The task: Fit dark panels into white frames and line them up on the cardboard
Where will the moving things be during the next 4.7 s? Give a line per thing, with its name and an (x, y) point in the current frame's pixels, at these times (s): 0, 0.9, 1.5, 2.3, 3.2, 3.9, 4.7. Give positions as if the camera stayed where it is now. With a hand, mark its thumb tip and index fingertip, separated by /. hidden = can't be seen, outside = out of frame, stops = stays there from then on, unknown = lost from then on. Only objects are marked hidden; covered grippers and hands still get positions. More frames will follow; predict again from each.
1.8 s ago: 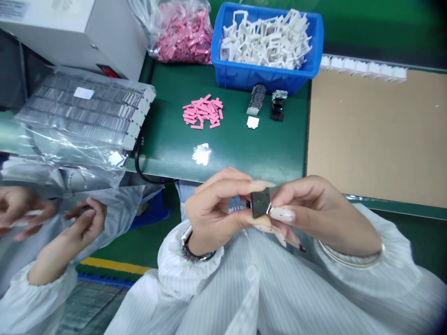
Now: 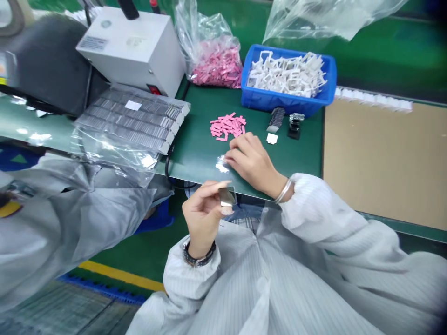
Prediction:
dark square panel: (227, 196) (258, 188) (268, 191) (275, 192) (279, 210) (280, 213) (288, 222)
left hand: (230, 211)/(221, 188) (257, 199)/(258, 180) (266, 203)/(274, 168) (277, 198)/(278, 180) (289, 224)/(282, 208) (288, 224)/(286, 209) (288, 227)/(293, 220)
right hand: (226, 157)/(229, 163) (255, 197)/(263, 177) (266, 202)/(264, 188) (276, 210)/(287, 207) (285, 228)/(297, 226) (286, 223)/(295, 224) (294, 236)/(308, 231)

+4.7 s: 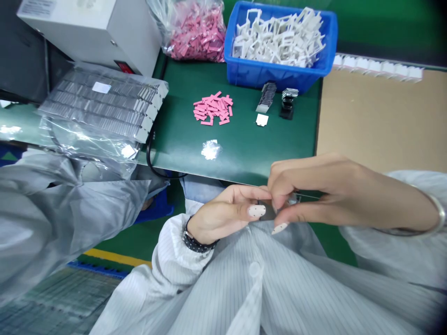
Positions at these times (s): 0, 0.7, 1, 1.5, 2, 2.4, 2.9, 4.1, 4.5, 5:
dark square panel: (266, 210) (266, 201) (262, 194) (272, 199) (275, 200) (278, 201) (273, 184) (265, 193) (256, 182) (256, 198)
left hand: (264, 216)/(273, 208) (265, 201)/(284, 201) (260, 198)/(275, 184) (273, 217)/(282, 188) (276, 218)/(286, 187) (281, 219)/(285, 197) (270, 193)/(276, 177) (269, 198)/(269, 183) (253, 191)/(260, 171) (261, 212)/(263, 186)
right hand: (270, 226)/(287, 220) (275, 212)/(282, 212) (281, 198)/(281, 201) (279, 187)/(284, 191) (286, 187)/(293, 199) (277, 187)/(290, 182) (276, 187)/(288, 175) (265, 198)/(280, 208) (268, 184)/(282, 184) (250, 223)/(274, 209)

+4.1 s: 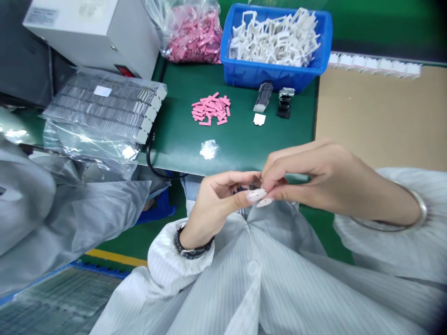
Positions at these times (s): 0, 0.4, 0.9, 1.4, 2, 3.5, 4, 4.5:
dark square panel: (260, 190) (249, 179) (250, 195) (253, 199) (233, 205) (112, 192) (20, 213) (20, 218)
left hand: (263, 195)/(264, 180) (247, 187)/(253, 168) (253, 208)/(256, 183) (260, 217)/(258, 198) (240, 213)/(244, 202) (95, 199)/(115, 185) (1, 215)/(18, 205) (49, 208)/(41, 209)
right hand: (259, 195)/(274, 204) (260, 180)/(274, 180) (244, 219)/(267, 205) (250, 213)/(264, 210) (232, 214)/(239, 210) (268, 50)/(278, 44) unknown

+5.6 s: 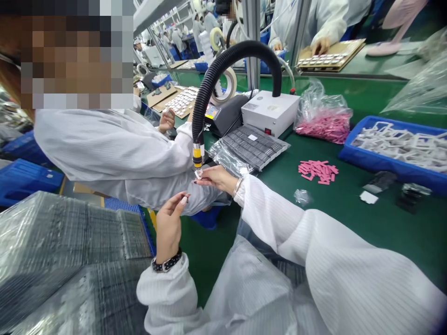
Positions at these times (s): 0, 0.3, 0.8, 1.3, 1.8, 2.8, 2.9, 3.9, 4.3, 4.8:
dark square panel: (186, 198) (208, 198) (272, 215) (302, 215) (307, 218) (315, 214) (316, 215) (327, 221) (320, 222) (311, 218)
white plastic frame: (199, 174) (226, 189) (272, 221) (273, 216) (275, 208) (295, 214) (296, 215) (315, 221) (318, 221) (311, 217)
left hand: (186, 198)/(185, 194) (205, 194)/(213, 192) (269, 212)/(279, 206) (270, 206)/(282, 203) (268, 200)/(280, 196) (288, 202)/(307, 206) (289, 202)/(308, 205) (318, 233)/(311, 218) (321, 232)/(304, 216) (313, 226)/(303, 218)
right hand: (195, 167)/(194, 170) (226, 186)/(222, 190) (277, 219)/(263, 211) (300, 226)/(286, 208) (310, 231)/(307, 207) (315, 229)/(324, 205) (316, 228)/(326, 205) (316, 233)/(338, 217) (307, 233)/(331, 215) (297, 225)/(314, 210)

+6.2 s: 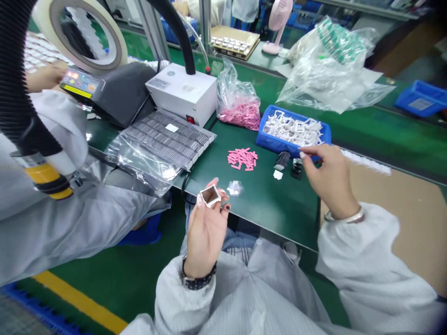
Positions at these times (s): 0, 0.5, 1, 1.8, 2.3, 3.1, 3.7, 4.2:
dark square panel: (210, 195) (226, 202) (245, 216) (250, 221) (254, 228) (250, 232) (251, 233) (253, 235)
white plastic frame: (210, 195) (226, 203) (245, 217) (250, 222) (254, 229) (250, 233) (251, 234) (254, 236)
small white backing sheet: (277, 174) (277, 174) (279, 181) (270, 205) (269, 215) stops
left hand: (202, 196)/(213, 183) (218, 202)/(234, 194) (234, 215)/(259, 207) (243, 218)/(261, 214) (247, 225)/(265, 224) (242, 228)/(256, 228) (242, 229)/(258, 231) (244, 229)/(263, 230)
right hand: (300, 158)/(295, 157) (273, 177)/(283, 174) (271, 178)/(280, 180) (270, 209)/(266, 213) (267, 223)/(254, 208) (264, 224)/(254, 207) (268, 225)/(261, 209) (274, 223)/(262, 212)

